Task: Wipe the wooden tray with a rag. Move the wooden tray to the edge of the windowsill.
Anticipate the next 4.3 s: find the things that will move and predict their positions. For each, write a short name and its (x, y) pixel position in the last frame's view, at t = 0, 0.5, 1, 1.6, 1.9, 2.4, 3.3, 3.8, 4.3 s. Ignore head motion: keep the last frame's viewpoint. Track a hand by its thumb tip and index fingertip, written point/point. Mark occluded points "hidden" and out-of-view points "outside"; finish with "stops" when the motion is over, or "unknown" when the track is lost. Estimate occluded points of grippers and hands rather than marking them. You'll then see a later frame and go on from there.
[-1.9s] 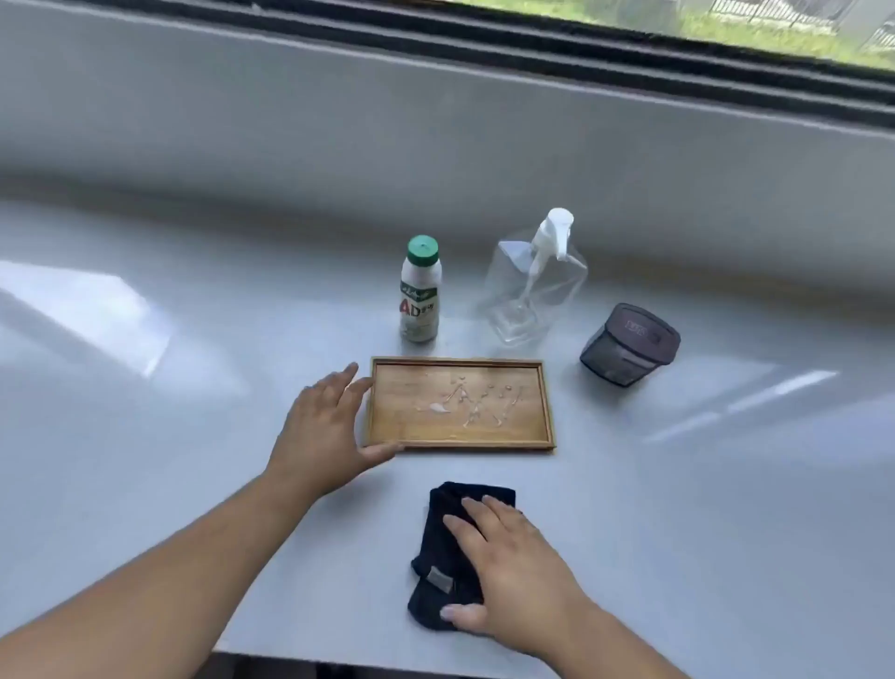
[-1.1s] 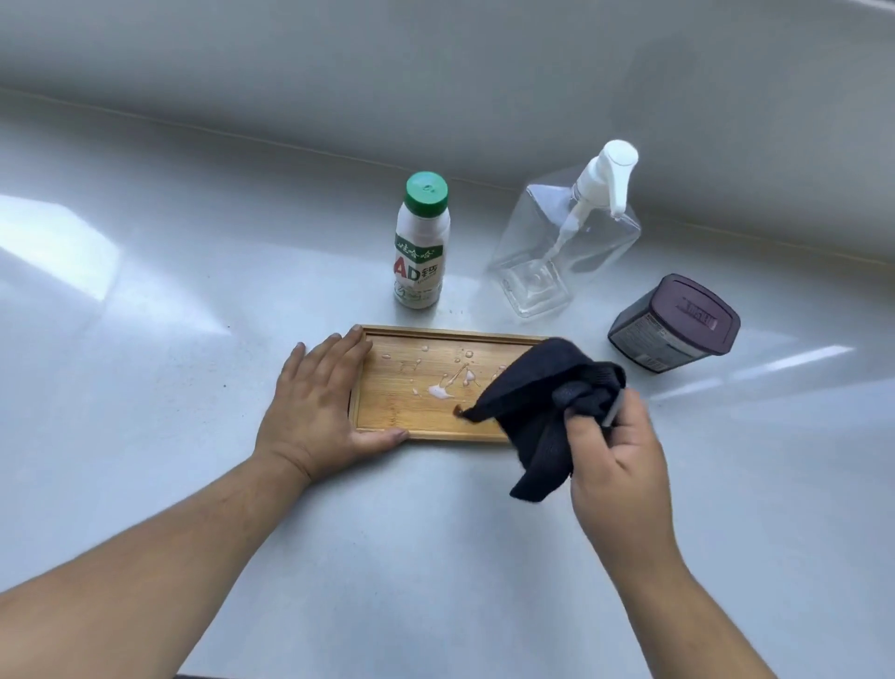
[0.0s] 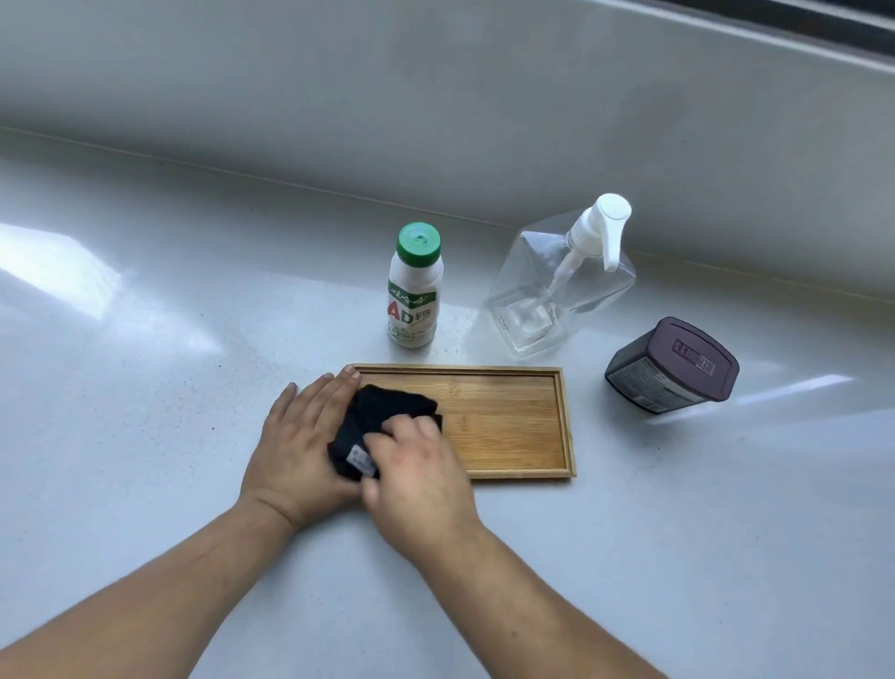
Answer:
dark navy rag: (378, 421) (490, 418) (438, 548) (424, 558) stops
wooden tray: (459, 421) (459, 421) (459, 421) (455, 425) (478, 449) (604, 496) (725, 511) (779, 448) (777, 346)
left hand: (380, 472)/(355, 377) (396, 476)/(353, 378) (390, 467)/(354, 380) (365, 420)/(359, 413) (374, 454)/(370, 443) (512, 516)/(499, 504) (691, 505)/(712, 524) (827, 451)/(818, 455) (812, 332)/(787, 342)
right hand: (374, 473)/(376, 450) (482, 452)/(495, 449) outside/(434, 609) (600, 430)/(573, 424) (683, 477)/(619, 453) outside/(810, 529) outside outside outside

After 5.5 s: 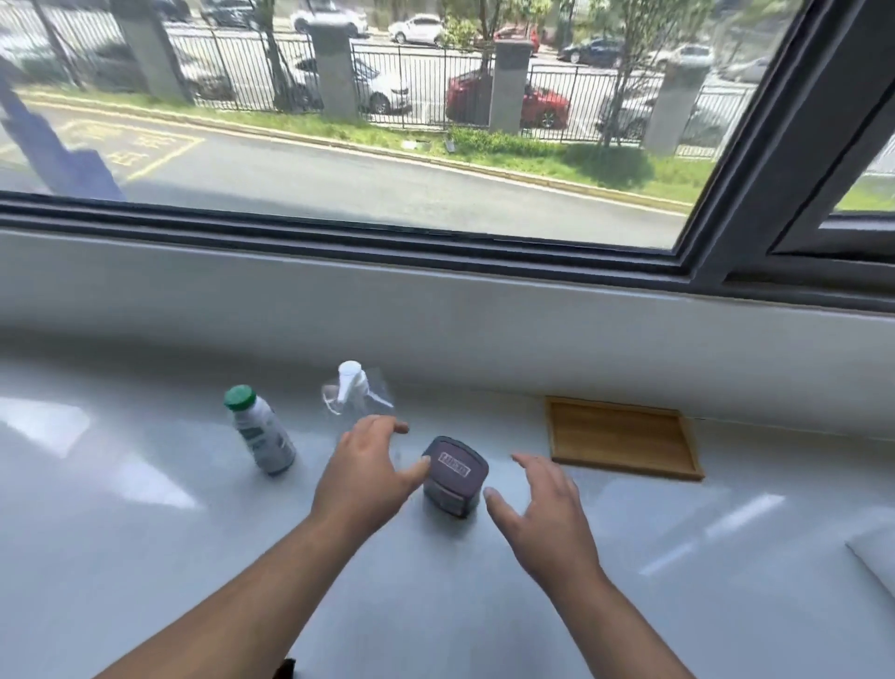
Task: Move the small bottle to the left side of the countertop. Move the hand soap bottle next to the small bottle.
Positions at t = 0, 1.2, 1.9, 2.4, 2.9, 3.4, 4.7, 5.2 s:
small white bottle with green cap: (260, 431) (262, 429) outside hidden hidden hidden hidden hidden
left hand: (425, 457)/(405, 427) (258, 423)/(240, 401) outside unknown
right hand: (490, 490)/(512, 456) (271, 442)/(268, 451) outside unknown

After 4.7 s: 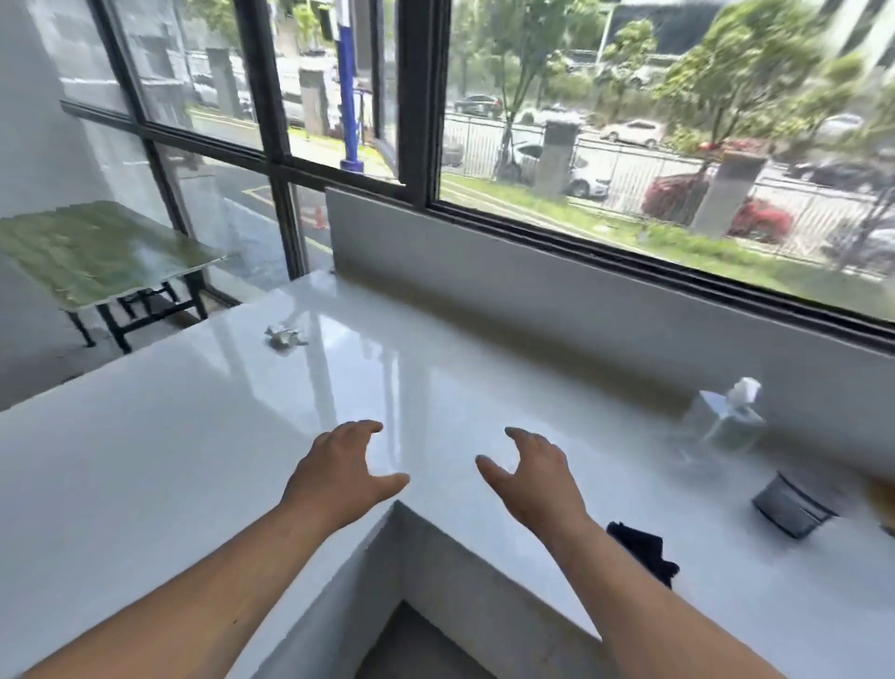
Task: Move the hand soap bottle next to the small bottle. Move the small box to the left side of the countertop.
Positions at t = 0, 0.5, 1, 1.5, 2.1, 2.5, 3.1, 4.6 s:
clear pump soap bottle: (722, 424) (722, 424) (731, 422) (686, 407) (407, 404) (89, 518) (8, 589) hidden
small box with purple lid: (794, 504) (794, 504) (794, 504) (794, 504) hidden hidden hidden (816, 497)
left hand: (408, 474)/(379, 420) (690, 434)/(656, 394) (751, 435)/(714, 378) (695, 417)/(668, 369) (416, 427)/(364, 378) (114, 548)/(18, 514) (58, 615)/outside (824, 502)/(822, 455)
right hand: (484, 454)/(511, 425) (735, 455)/(751, 451) (745, 457)/(742, 466) (701, 434)/(692, 438) (428, 433)/(421, 438) (161, 535)/(168, 543) (93, 596)/(95, 599) (839, 527)/(842, 546)

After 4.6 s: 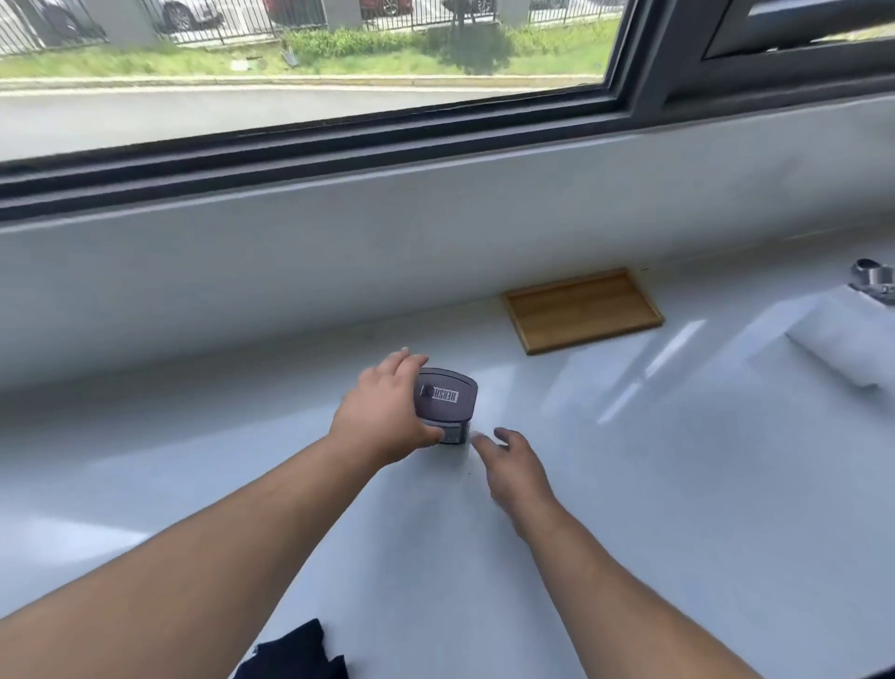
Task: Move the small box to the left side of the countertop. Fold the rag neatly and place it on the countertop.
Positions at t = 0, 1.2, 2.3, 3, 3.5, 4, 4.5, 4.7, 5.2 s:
dark navy rag: (294, 658) (294, 658) (294, 658) (294, 658) (294, 658) outside (244, 433) (207, 455) (223, 464)
small box with purple lid: (443, 405) outside hidden hidden hidden hidden hidden hidden hidden
left hand: (442, 429)/(422, 353) outside unknown
right hand: (472, 433)/(492, 429) outside unknown

